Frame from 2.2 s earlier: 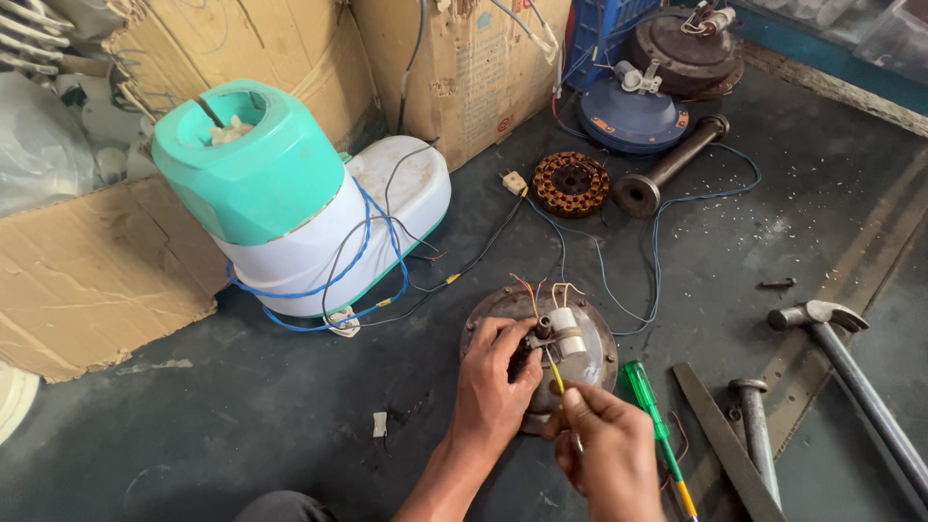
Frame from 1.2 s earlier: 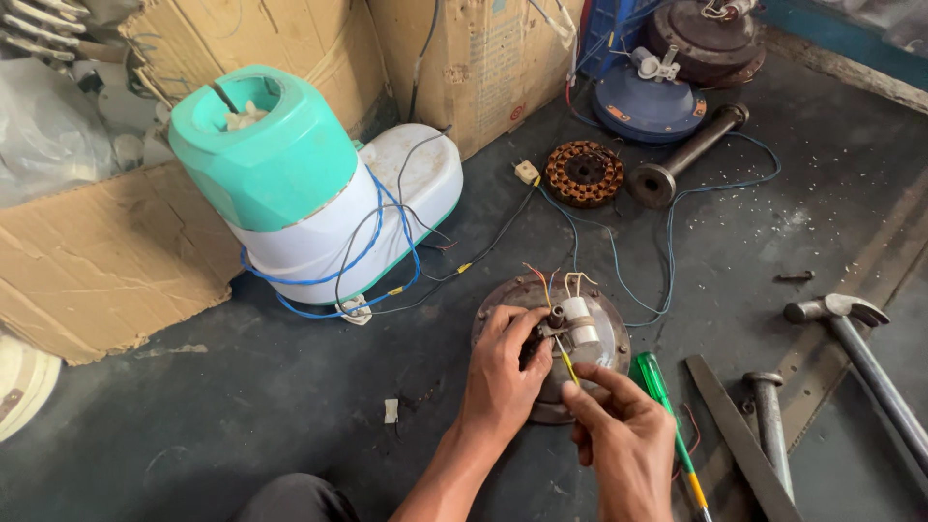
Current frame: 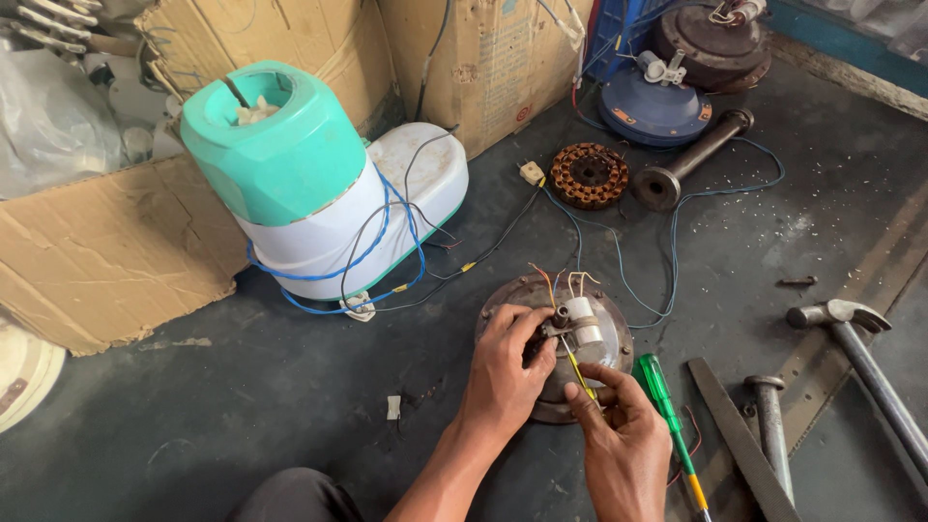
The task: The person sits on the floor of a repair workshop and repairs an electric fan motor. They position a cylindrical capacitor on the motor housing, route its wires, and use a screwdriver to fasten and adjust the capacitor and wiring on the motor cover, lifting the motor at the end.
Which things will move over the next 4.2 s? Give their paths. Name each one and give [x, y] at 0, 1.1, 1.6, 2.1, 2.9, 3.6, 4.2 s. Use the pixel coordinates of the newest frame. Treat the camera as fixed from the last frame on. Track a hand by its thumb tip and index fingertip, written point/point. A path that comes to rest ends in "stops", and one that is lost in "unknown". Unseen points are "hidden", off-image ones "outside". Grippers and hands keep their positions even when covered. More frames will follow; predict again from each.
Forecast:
yellow-handled screwdriver: [584, 386] [590, 383] [591, 382] [593, 386] [592, 366] [589, 380] [638, 368]
left hand: [553, 345]/[549, 312] [558, 340]/[553, 307] [559, 337]/[555, 305] [560, 337]/[555, 305] [562, 336]/[558, 303] [561, 336]/[552, 298] [540, 311]/[535, 296]
right hand: [570, 389]/[581, 371] [575, 388]/[590, 374] [581, 374]/[589, 362] [601, 358]/[584, 361] [594, 381]/[597, 364] [602, 367]/[571, 367] [608, 378]/[619, 340]

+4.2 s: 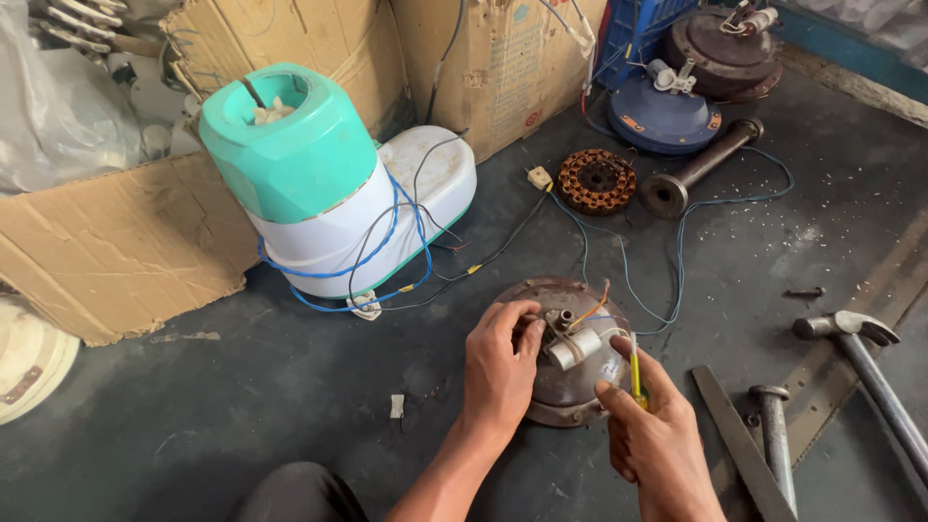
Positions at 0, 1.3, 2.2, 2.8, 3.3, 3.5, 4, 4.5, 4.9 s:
yellow-handled screwdriver: [635, 381] [630, 398] [665, 377] [630, 397] [654, 399] [636, 419] [668, 397] [658, 386] [685, 390]
white cylindrical capacitor: [574, 348] [560, 340] [538, 327] [533, 324] [533, 321] stops
left hand: [539, 322]/[535, 307] [615, 365]/[598, 361] [600, 375]/[595, 370] [595, 374]/[589, 369] [594, 372]/[588, 367] [593, 370]/[588, 363] [596, 365]/[590, 361] stops
right hand: [605, 390]/[616, 352] [607, 388]/[623, 386] [638, 377]/[633, 406] [610, 385]/[622, 377] [625, 380]/[632, 387] [608, 388]/[621, 369] [635, 379]/[637, 378] [634, 383]/[617, 399] [633, 386]/[626, 376]

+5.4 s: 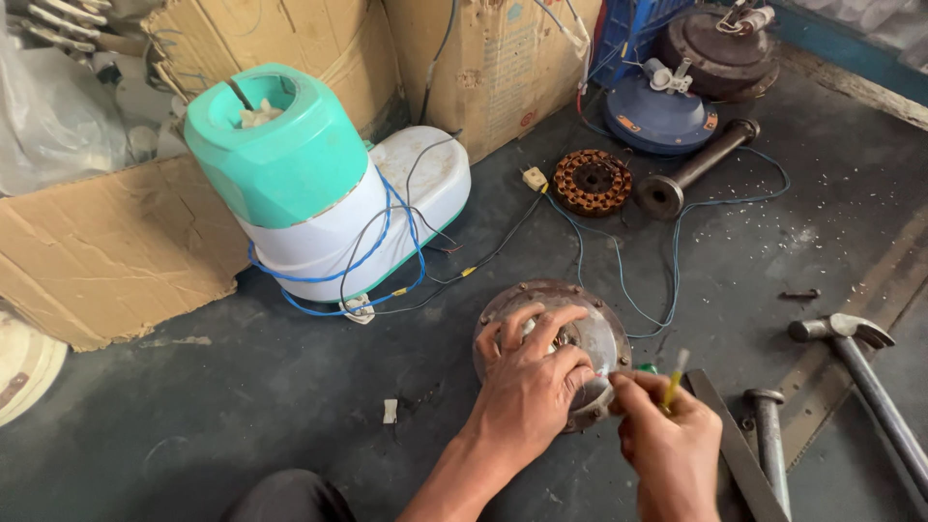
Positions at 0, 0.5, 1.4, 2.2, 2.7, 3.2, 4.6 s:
yellow-handled screwdriver: [671, 390] [672, 397] [636, 384] [647, 377] [610, 403] [597, 436] [662, 366]
white cylindrical capacitor: [528, 329] [528, 329] [522, 330] [522, 329] [520, 323] [536, 316] [552, 309]
round brown fan motor housing: [552, 354] [551, 355] [546, 355] [545, 355] [541, 360] [553, 361] [571, 354]
left hand: [589, 375]/[581, 373] [589, 375]/[583, 375] [584, 377]/[580, 376] [578, 380]/[571, 376] [555, 366]/[544, 358] [552, 358]/[541, 350] [575, 346]/[554, 344]
right hand: [626, 375]/[617, 375] [625, 383]/[609, 381] [609, 373]/[601, 385] [622, 363]/[633, 342] [601, 410]/[612, 379] [577, 442]/[592, 424] [668, 369]/[681, 354]

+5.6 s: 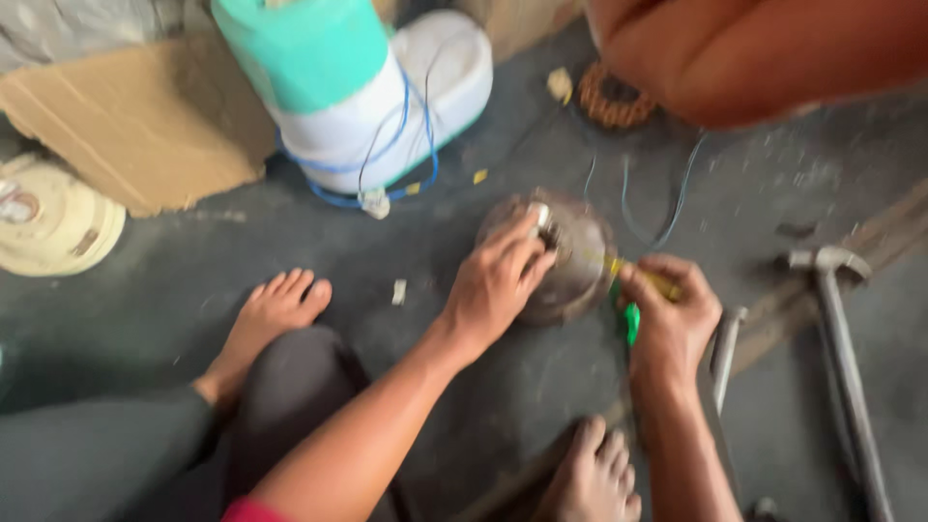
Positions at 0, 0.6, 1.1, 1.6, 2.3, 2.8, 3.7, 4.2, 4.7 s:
yellow-handled screwdriver: [626, 271] [619, 274] [613, 273] [610, 274] [593, 278] [596, 278] [603, 276] stops
white cylindrical capacitor: [538, 218] [531, 219] [526, 221] [520, 224] [516, 229] stops
round brown fan motor housing: [547, 257] [539, 256] [535, 258] [531, 260] [527, 265] stops
left hand: [551, 260]/[535, 254] [539, 256]/[529, 251] [538, 256]/[526, 252] [537, 256]/[522, 254] [526, 262]/[515, 259] [530, 263]/[520, 260] [527, 262]/[517, 259] [527, 259]/[519, 256] [527, 266]/[516, 264]
right hand: [625, 271]/[642, 264] [613, 276]/[633, 267] [613, 275]/[634, 269] [608, 277]/[626, 264] [610, 274]/[615, 268] [610, 275]/[612, 269] [604, 280]/[629, 273] stops

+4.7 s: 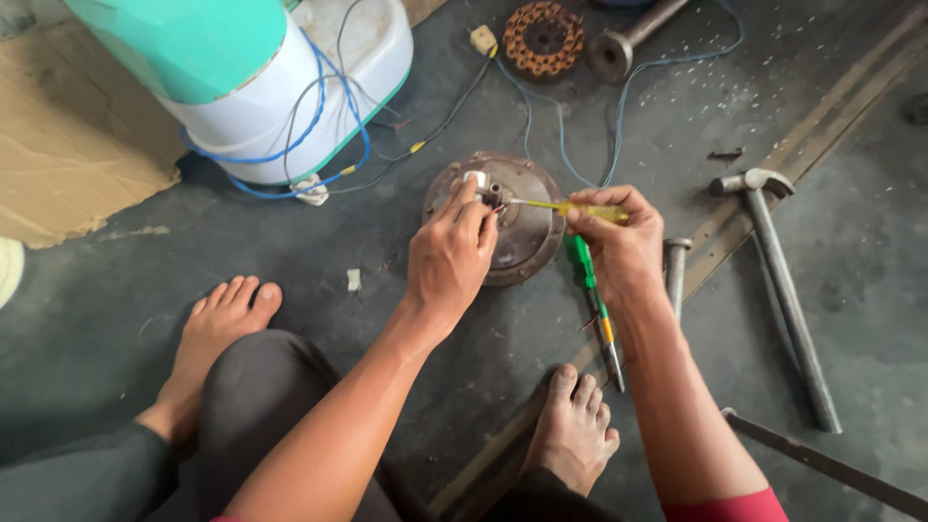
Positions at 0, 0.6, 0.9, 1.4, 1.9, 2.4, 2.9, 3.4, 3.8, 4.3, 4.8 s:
yellow-handled screwdriver: [571, 209] [566, 217] [562, 216] [563, 214] [555, 219] [556, 233] [549, 240] [525, 219] [549, 244] stops
white cylindrical capacitor: [474, 183] [471, 189] [471, 189] [470, 186] [469, 184] [477, 183] [484, 177] [489, 169] [481, 181] stops
round brown fan motor housing: [493, 218] [489, 226] [490, 226] [488, 221] [486, 219] [491, 222] [494, 221] [501, 190] [490, 223] stops
left hand: [494, 217]/[483, 217] [489, 222]/[478, 220] [491, 223]/[479, 222] [488, 218]/[477, 217] [487, 220]/[476, 219] [493, 222]/[481, 223] [489, 226]/[478, 225] [499, 174]/[487, 135] [489, 223]/[478, 221] stops
right hand: [576, 211]/[592, 198] [569, 220]/[586, 204] [569, 211]/[581, 203] [571, 208]/[580, 199] [567, 210]/[571, 208] [560, 242]/[571, 231] [556, 248]/[558, 241] [547, 213]/[542, 205] [547, 247]/[549, 232] [558, 239]/[555, 232] [553, 240]/[548, 238]

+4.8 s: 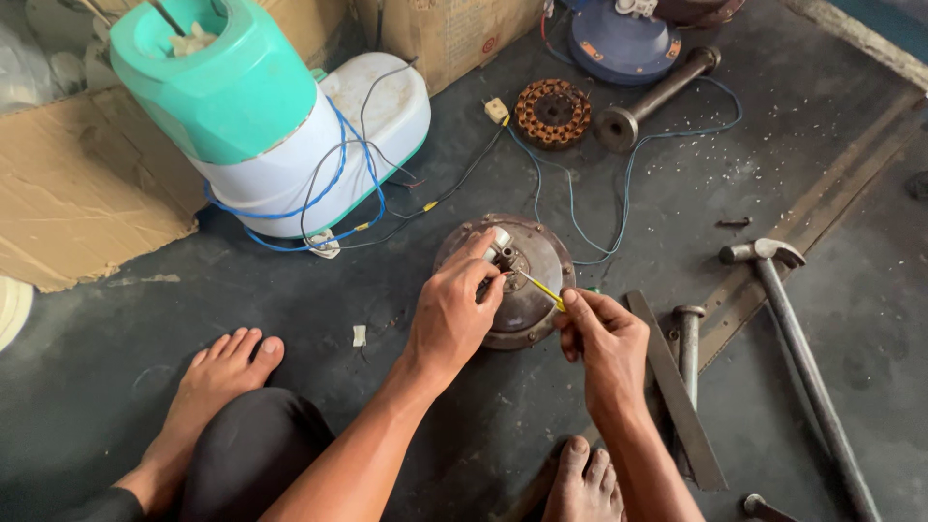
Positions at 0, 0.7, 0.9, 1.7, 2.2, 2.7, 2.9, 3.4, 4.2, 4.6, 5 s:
right hand: [569, 300]/[564, 298] [558, 306]/[555, 293] [552, 315]/[559, 295] [548, 317]/[548, 302] [554, 320]/[552, 306] [556, 324]/[553, 313] [556, 319]/[552, 310] [555, 318]/[552, 306] [552, 317]/[562, 297] stops

